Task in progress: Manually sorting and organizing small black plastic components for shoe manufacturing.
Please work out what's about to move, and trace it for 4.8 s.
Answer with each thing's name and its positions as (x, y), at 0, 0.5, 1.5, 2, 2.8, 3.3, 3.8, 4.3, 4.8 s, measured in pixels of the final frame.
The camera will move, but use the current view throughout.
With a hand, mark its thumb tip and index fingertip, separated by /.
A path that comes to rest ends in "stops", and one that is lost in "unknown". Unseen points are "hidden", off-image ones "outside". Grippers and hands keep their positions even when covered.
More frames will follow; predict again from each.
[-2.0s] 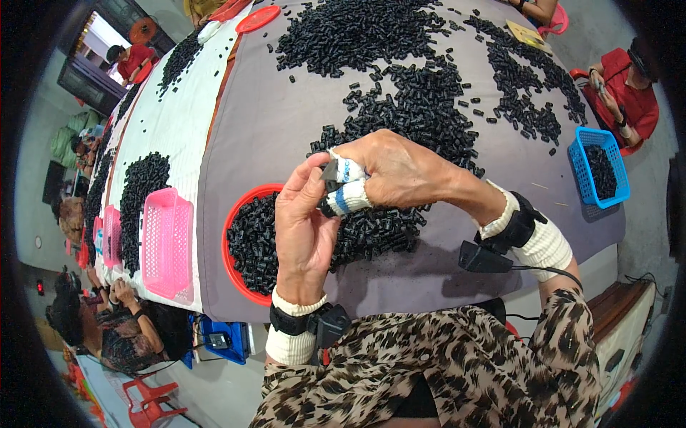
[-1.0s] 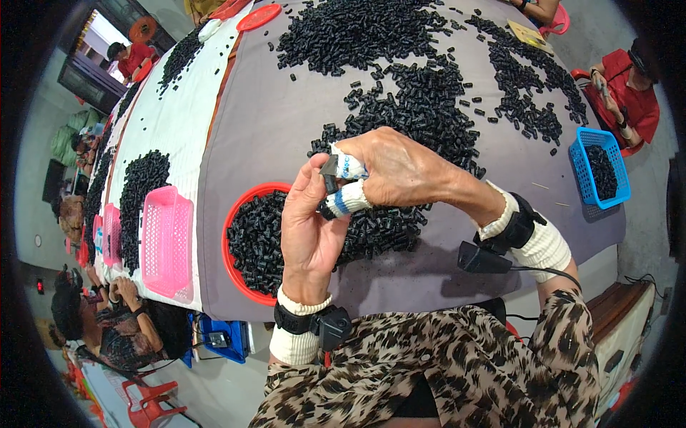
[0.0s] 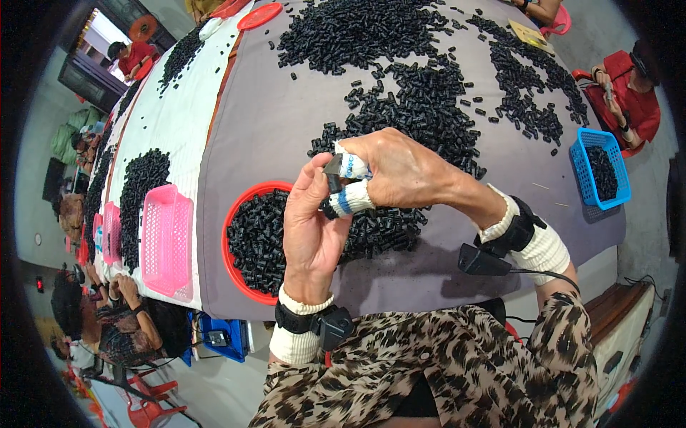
small metal trimming blade with wrapped handle: (338, 165) (336, 169) (320, 177) (322, 171) (338, 171) (340, 173) (342, 176) (343, 173) (343, 179)
small black plastic component: (333, 185) (334, 185) (314, 198) (316, 189) (333, 191) (338, 191) stops
right hand: (338, 202)/(358, 176) (338, 202)/(355, 180) (320, 213)/(327, 193) (317, 213)/(327, 196) (336, 215)/(346, 195) (343, 213)/(354, 195) stops

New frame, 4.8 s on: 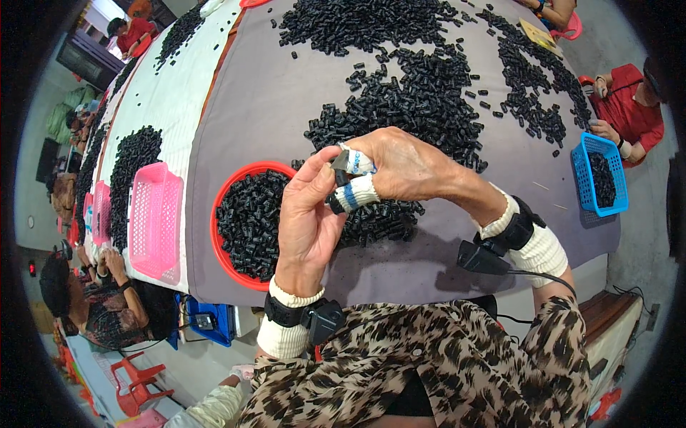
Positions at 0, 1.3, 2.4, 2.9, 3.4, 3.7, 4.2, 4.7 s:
small metal trimming blade with wrapped handle: (343, 160) (321, 176) (338, 176) (340, 180) (343, 171) (341, 178) (406, 129) (409, 149)
small black plastic component: (340, 178) (303, 193) (334, 192) (336, 194) (338, 189) (337, 193) hidden hidden
left hand: (324, 171)/(332, 148) (286, 186)/(298, 174) (319, 179)/(327, 165) (323, 177)/(331, 163) (320, 178)/(332, 161) (319, 181)/(330, 163) (290, 192)/(288, 181) (387, 210)/(382, 198)
right hand: (344, 201)/(355, 180) (321, 210)/(334, 190) (336, 211)/(352, 194) (339, 208)/(355, 194) (340, 210)/(352, 193) (342, 209)/(355, 195) (401, 155)/(414, 158) (408, 168)/(414, 169)

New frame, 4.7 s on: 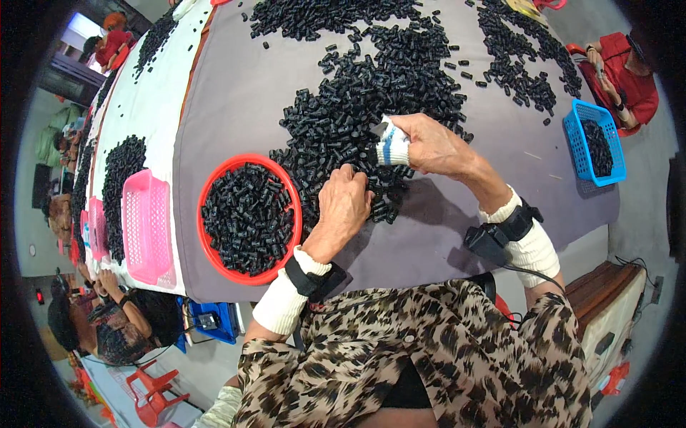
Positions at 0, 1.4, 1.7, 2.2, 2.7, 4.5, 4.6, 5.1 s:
small metal trimming blade with wrapped handle: (381, 128) (276, 109) (292, 107) (319, 100) (327, 98) (309, 119) (308, 118) (305, 111)
small black plastic component: hidden (263, 128) (272, 126) (295, 124) (297, 124) (304, 135) (302, 134) (297, 133)
left hand: (369, 193)/(363, 181) (249, 130)/(268, 102) (267, 129)/(271, 113) (272, 123)/(284, 107) (278, 119)/(288, 95) (278, 122)/(295, 102) (280, 120)/(298, 101) (268, 129)/(287, 104)
right hand: (382, 148)/(388, 148) (276, 146)/(259, 110) (285, 148)/(270, 107) (304, 146)/(289, 103) (302, 139)/(302, 97) (302, 166)/(313, 133) (300, 167)/(311, 133) (303, 167)/(325, 129)

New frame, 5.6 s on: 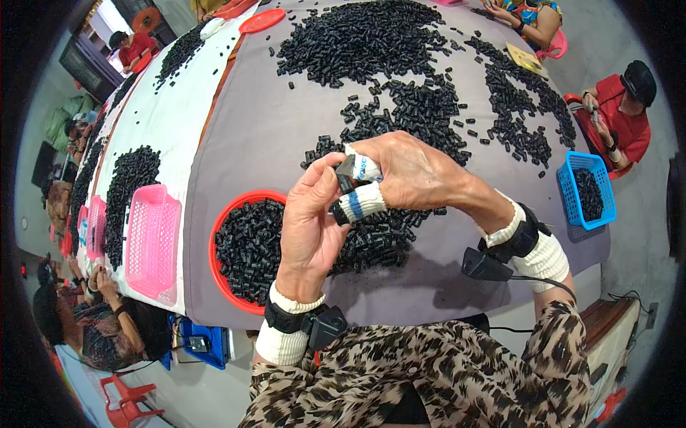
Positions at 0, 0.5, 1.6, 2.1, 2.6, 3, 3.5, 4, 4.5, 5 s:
small metal trimming blade with wrapped handle: (349, 166) (348, 172) (348, 165) (348, 170) (349, 166) (336, 174) (339, 183) (388, 159) (407, 170) (366, 160)
small black plastic component: (344, 182) (345, 186) (342, 182) (346, 187) (337, 182) (335, 193) (298, 209) hidden hidden hidden
small black plastic component: hidden hidden hidden hidden hidden hidden hidden hidden (386, 225) (331, 194)
left hand: (320, 173)/(336, 154) (325, 174)/(339, 157) (321, 172)/(339, 156) (327, 173)/(339, 159) (318, 170)/(334, 157) (325, 189)/(327, 171) (280, 199)/(295, 191) (373, 228)/(371, 219) (383, 228)/(381, 219) (328, 203)/(324, 179)
right hand: (349, 208)/(368, 179) (345, 208)/(360, 185) (346, 206)/(360, 185) (349, 209)/(360, 189) (345, 209)/(353, 190) (335, 215)/(347, 194) (334, 222)/(353, 205) (389, 185)/(396, 188) (415, 193)/(413, 195) (345, 197)/(353, 185)

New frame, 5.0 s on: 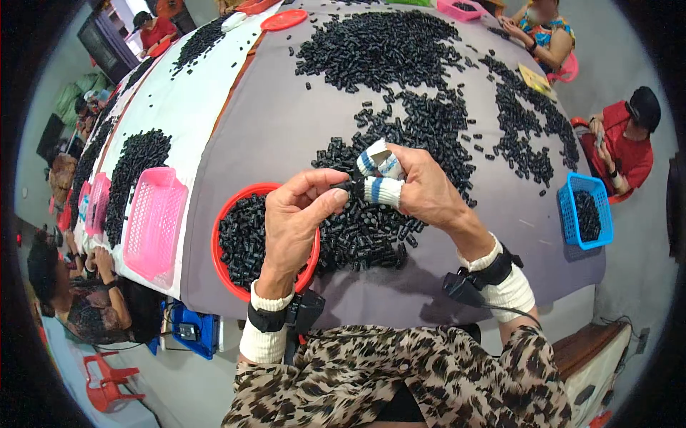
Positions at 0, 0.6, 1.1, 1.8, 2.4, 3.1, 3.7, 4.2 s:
small metal trimming blade with wrapped handle: (381, 158) (375, 155) (363, 139) (364, 150) (364, 152) (377, 144) (361, 156) (352, 156)
small black plastic component: (345, 186) (338, 177) (338, 175) (324, 169) (333, 169) (342, 163) (348, 171) (346, 173)
left hand: (342, 195)/(339, 173) (320, 176)/(325, 165) (321, 173)/(334, 164) (301, 158)/(317, 150) (314, 160)/(325, 149) (321, 157)/(334, 142) (324, 157)/(342, 146) (326, 155)/(343, 147)
right hand: (359, 190)/(366, 180) (350, 187)/(352, 177) (346, 168)/(348, 162) (344, 187)/(352, 174) (341, 185)/(357, 170) (354, 172)/(360, 165) (348, 197)/(368, 179) (344, 199)/(354, 178)

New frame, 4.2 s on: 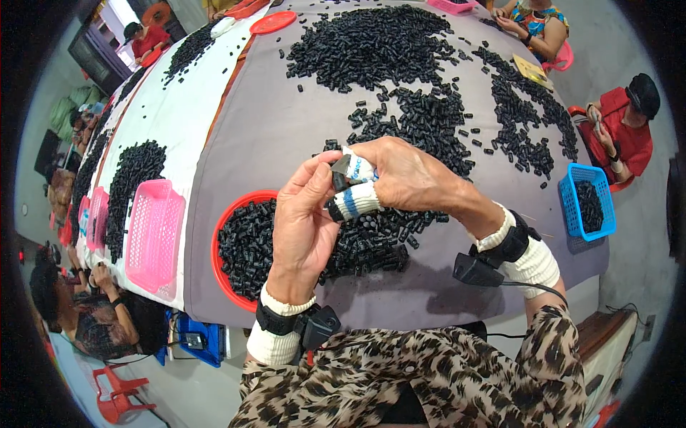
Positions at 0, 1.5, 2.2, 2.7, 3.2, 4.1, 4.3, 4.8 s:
small metal trimming blade with wrapped handle: (344, 164) (349, 171) (353, 163) (356, 157) (346, 169) (349, 173) (369, 162) (400, 167)
small black plastic component: (339, 181) (345, 186) (347, 182) (342, 178) (339, 187) (260, 206) hidden hidden
left hand: (316, 164)/(335, 154) (327, 173)/(341, 158) (328, 175)/(342, 156) (324, 172)/(337, 152) (319, 183)/(330, 157) (253, 206)/(251, 190) (283, 217)/(278, 204) (387, 253)/(395, 242)
right hand: (338, 210)/(348, 186) (345, 211)/(363, 190) (348, 205)/(353, 184) (350, 198)/(360, 177) (346, 210)/(361, 188) (355, 199)/(365, 191) (375, 181)/(388, 178) (405, 190)/(412, 191)

